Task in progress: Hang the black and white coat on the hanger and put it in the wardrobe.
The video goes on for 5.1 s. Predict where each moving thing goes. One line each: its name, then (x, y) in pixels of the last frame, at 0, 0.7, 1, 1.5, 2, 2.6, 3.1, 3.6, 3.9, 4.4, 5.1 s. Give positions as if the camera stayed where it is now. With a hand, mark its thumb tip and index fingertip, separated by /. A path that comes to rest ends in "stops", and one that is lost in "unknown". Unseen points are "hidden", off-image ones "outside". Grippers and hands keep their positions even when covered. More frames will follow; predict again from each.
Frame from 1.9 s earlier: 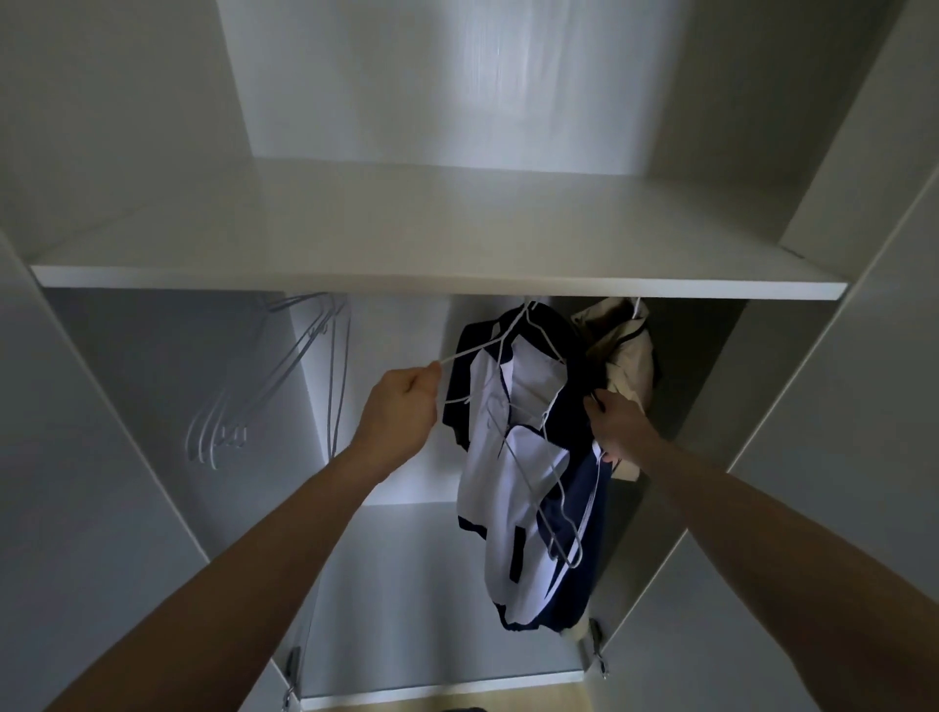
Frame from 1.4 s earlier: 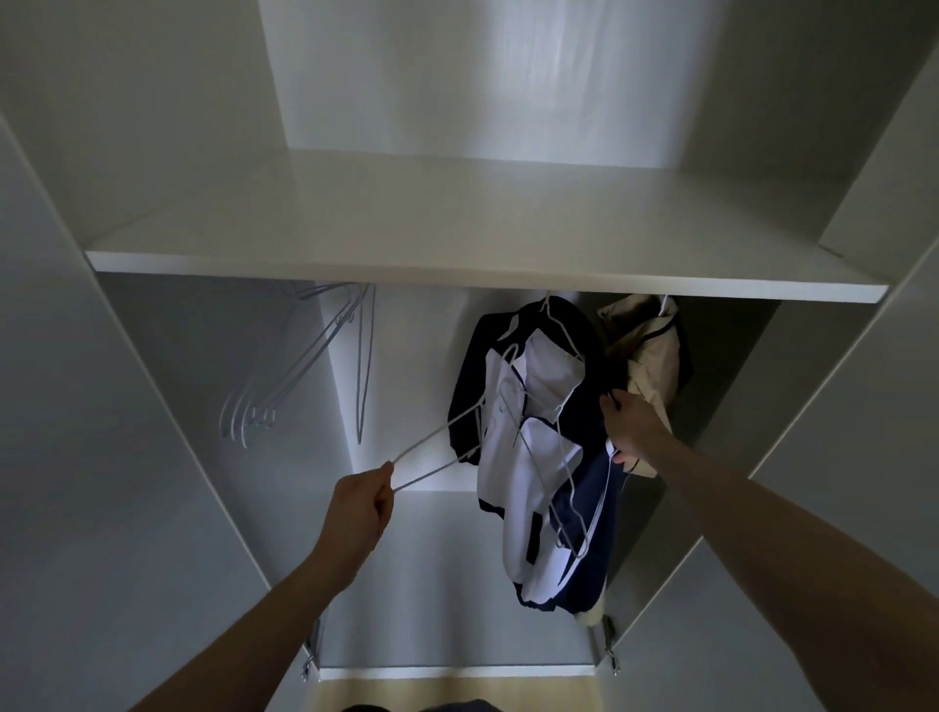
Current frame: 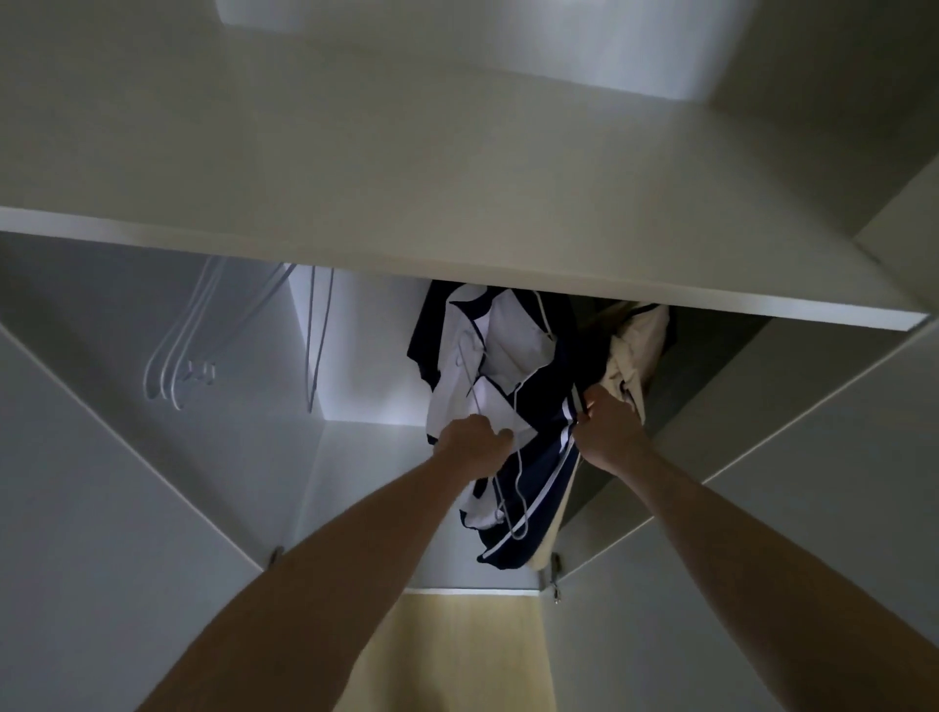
white wire hanger: hidden (453, 541) (446, 542) (433, 545) (390, 635) (391, 615) (375, 421) (334, 331) (328, 326) (342, 356) hidden
white wire hanger: (496, 440) (479, 427) (489, 427) (458, 459) (457, 524) (572, 607) (560, 593) (538, 611) (512, 671) outside hidden
left hand: (505, 429)/(484, 444) (514, 445)/(504, 462) (517, 426)/(509, 444) (483, 472)/(473, 488) (478, 574)/(416, 497) (307, 536)/(307, 581) (344, 445)/(363, 483) (369, 376)/(381, 394) (379, 412)/(392, 414) (484, 640)/(507, 604) unknown
right hand: (578, 424)/(578, 411) (571, 429)/(580, 405) (566, 417)/(566, 401) (569, 419)/(581, 395) (483, 479)/(465, 481) (545, 531)/(524, 544) (528, 523)/(505, 530) (514, 542)/(493, 555) (513, 579)/(492, 587) outside unknown

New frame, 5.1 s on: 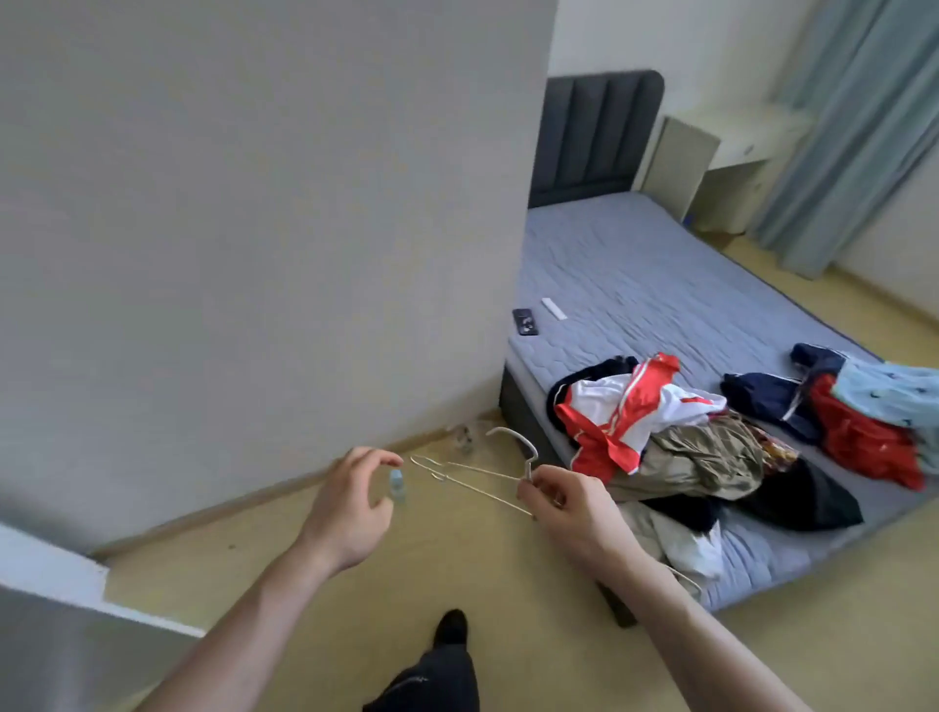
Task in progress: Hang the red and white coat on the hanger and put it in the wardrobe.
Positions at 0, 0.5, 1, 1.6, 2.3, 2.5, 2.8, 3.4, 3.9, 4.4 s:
red and white jacket: (628, 411) (628, 411) (651, 399) (656, 397) (668, 394) (699, 372) (699, 374) (606, 392) (577, 388) (544, 459)
white wire hanger: (528, 499) (733, 433) (760, 393) (766, 397) (762, 398) (777, 355) (755, 288) (742, 306) (752, 348) (798, 298)
left hand: (376, 505)/(396, 469) (600, 426)/(609, 423) (651, 430)/(650, 431) (667, 410)/(663, 411) (668, 399)/(670, 397) (714, 344)/(710, 331) (752, 268)/(751, 255) (646, 368)/(656, 397) (588, 347)/(579, 330) (556, 325)/(555, 328)
right hand: (521, 485)/(533, 507) (746, 433)/(753, 450) (767, 399)/(769, 407) (775, 400)/(786, 414) (770, 411)/(772, 409) (763, 380)/(767, 354) (756, 305)/(764, 308) (714, 260)/(718, 281) (720, 318)/(704, 331) (791, 268)/(807, 301)

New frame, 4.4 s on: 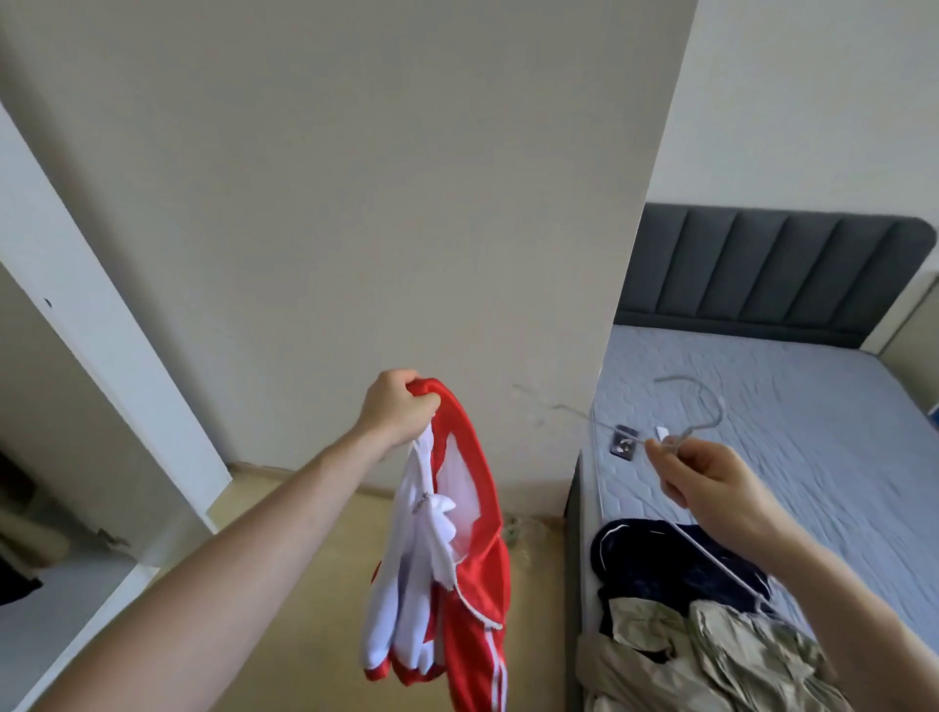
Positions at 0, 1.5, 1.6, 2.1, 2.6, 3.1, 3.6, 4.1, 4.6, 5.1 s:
red and white jacket: (437, 543) (467, 461) (446, 462) (431, 454) (440, 413) (371, 472) (153, 554) outside outside outside
white wire hanger: (660, 477) (569, 382) (561, 365) (506, 349) (429, 280) (330, 331) outside outside outside outside
left hand: (425, 405)/(428, 408) (474, 283)/(442, 295) (458, 271)/(424, 291) (392, 274)/(344, 293) (280, 247)/(242, 291) (153, 367)/(116, 408) outside outside outside outside
right hand: (648, 437)/(684, 488) (581, 428)/(616, 392) (571, 474)/(621, 436) (621, 400)/(612, 402) (599, 304)/(585, 305) (522, 267)/(523, 267) (135, 495)/(118, 505) outside/(18, 437) outside outside

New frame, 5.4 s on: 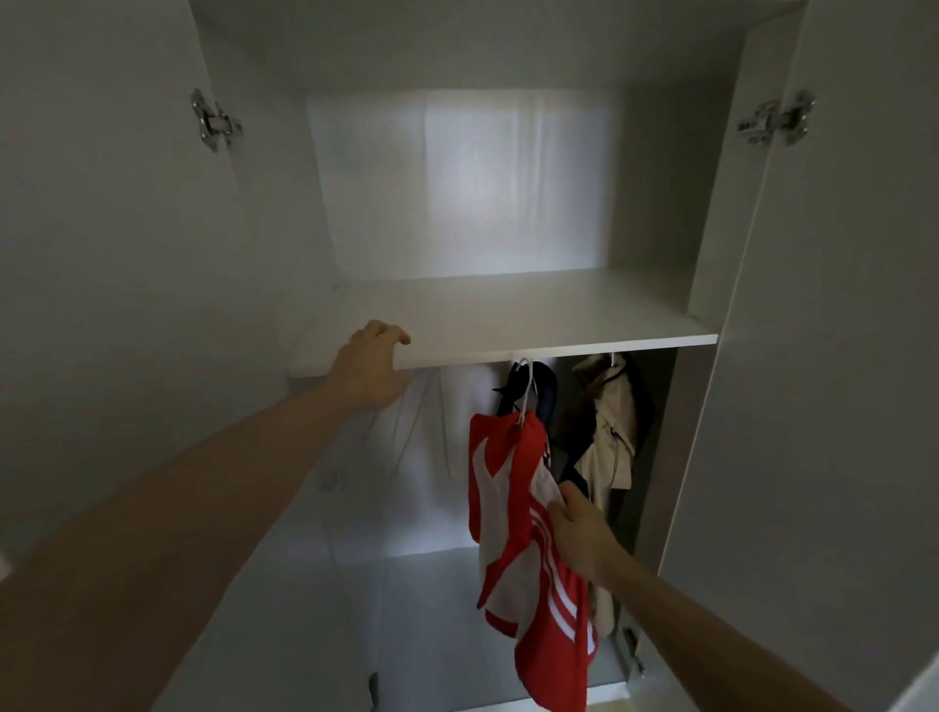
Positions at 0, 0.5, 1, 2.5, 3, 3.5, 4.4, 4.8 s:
red and white jacket: (528, 551) (510, 541) (514, 481) (505, 449) (505, 449) (505, 449) (505, 449) hidden
white wire hanger: (443, 418) (443, 418) (443, 418) (443, 418) (446, 415) (475, 456) outside hidden
white wire hanger: (524, 411) (505, 410) (533, 387) hidden hidden hidden hidden hidden
left hand: (409, 379)/(402, 344) (437, 358)/(426, 342) (434, 354)/(428, 338) (434, 356)/(428, 338) (432, 356)/(425, 338) (433, 352)/(425, 339) outside unknown
right hand: (548, 496)/(538, 502) (531, 468)/(528, 476) (524, 406)/(527, 402) (433, 443)/(441, 441) (454, 426)/(443, 432) (493, 496)/(488, 507) unknown

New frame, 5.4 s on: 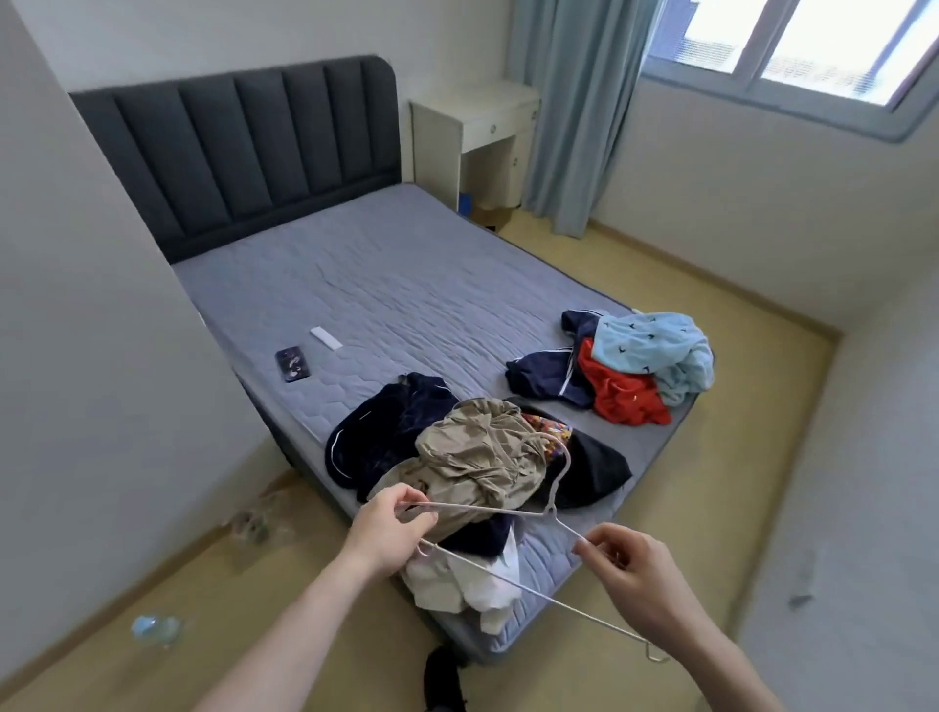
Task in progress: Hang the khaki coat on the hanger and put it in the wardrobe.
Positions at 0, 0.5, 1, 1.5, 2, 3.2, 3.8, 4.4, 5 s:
khaki coat: (472, 458) (472, 458) (467, 471) (455, 500) (494, 458) (392, 376) (396, 322) (420, 359) (353, 452)
white wire hanger: (540, 551) (601, 423) (586, 397) (569, 391) (572, 351) (500, 237) (507, 72) (514, 127) (552, 229)
left hand: (436, 515)/(428, 510) (474, 476)/(470, 471) (500, 452)/(493, 454) (517, 470)/(513, 474) (531, 370)/(535, 354) (425, 27)/outside (404, 241)/(285, 210) (468, 390)/(476, 379) (330, 299)/(333, 331)
right hand: (576, 545)/(582, 559) (627, 454)/(627, 469) (596, 405)/(610, 413) (588, 407)/(607, 408) (586, 380)/(602, 373) (450, 235)/(452, 232) (459, 38)/(462, 32) (470, 92)/(471, 87) (511, 227)/(531, 223)

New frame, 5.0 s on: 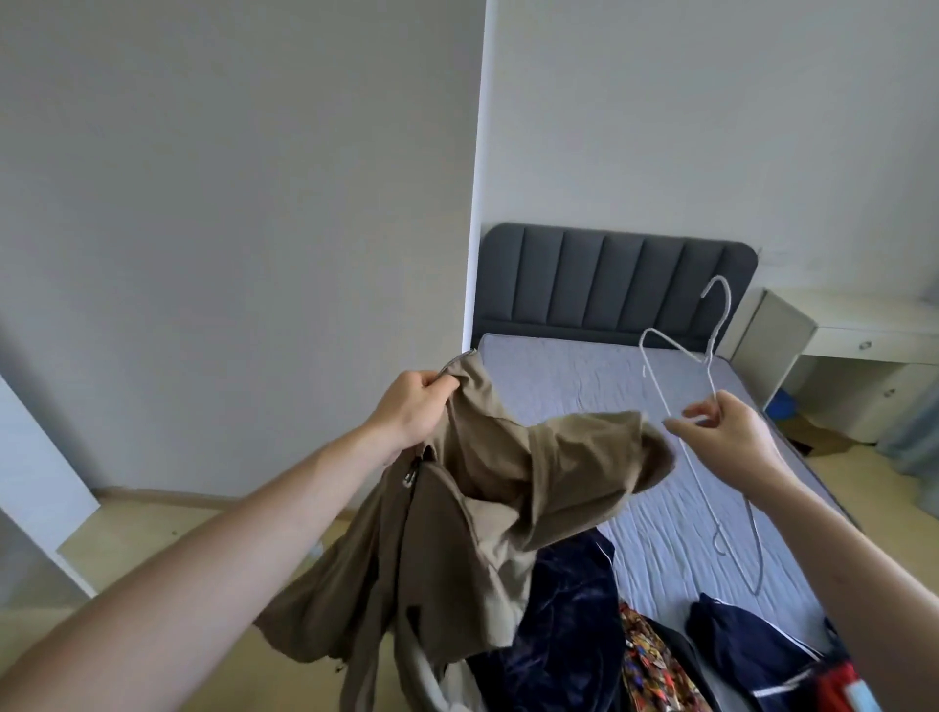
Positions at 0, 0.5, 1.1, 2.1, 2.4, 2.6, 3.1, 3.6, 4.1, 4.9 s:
khaki coat: (455, 521) (364, 542) (401, 530) (378, 519) (386, 508) (384, 504) (401, 508) (454, 497) (465, 452) (408, 449)
white wire hanger: (704, 440) (584, 475) (579, 465) (571, 474) (578, 460) (579, 456) (521, 465) (544, 449) (551, 400) (500, 324)
left hand: (453, 380)/(435, 399) (389, 378)/(388, 403) (385, 352)/(372, 380) (379, 330)/(366, 362) (376, 314)/(366, 345) (373, 317)/(362, 348) (431, 305)/(422, 341) (518, 430)/(531, 409) (495, 303)/(461, 313) (420, 246)/(395, 265)
right hand: (663, 416)/(691, 424) (617, 423)/(613, 466) (605, 424)/(604, 471) (602, 423)/(615, 481) (607, 415)/(619, 472) (608, 412)/(618, 467) (545, 429)/(548, 480) (564, 408)/(566, 470) (648, 407)/(611, 409) (593, 474)/(583, 474)

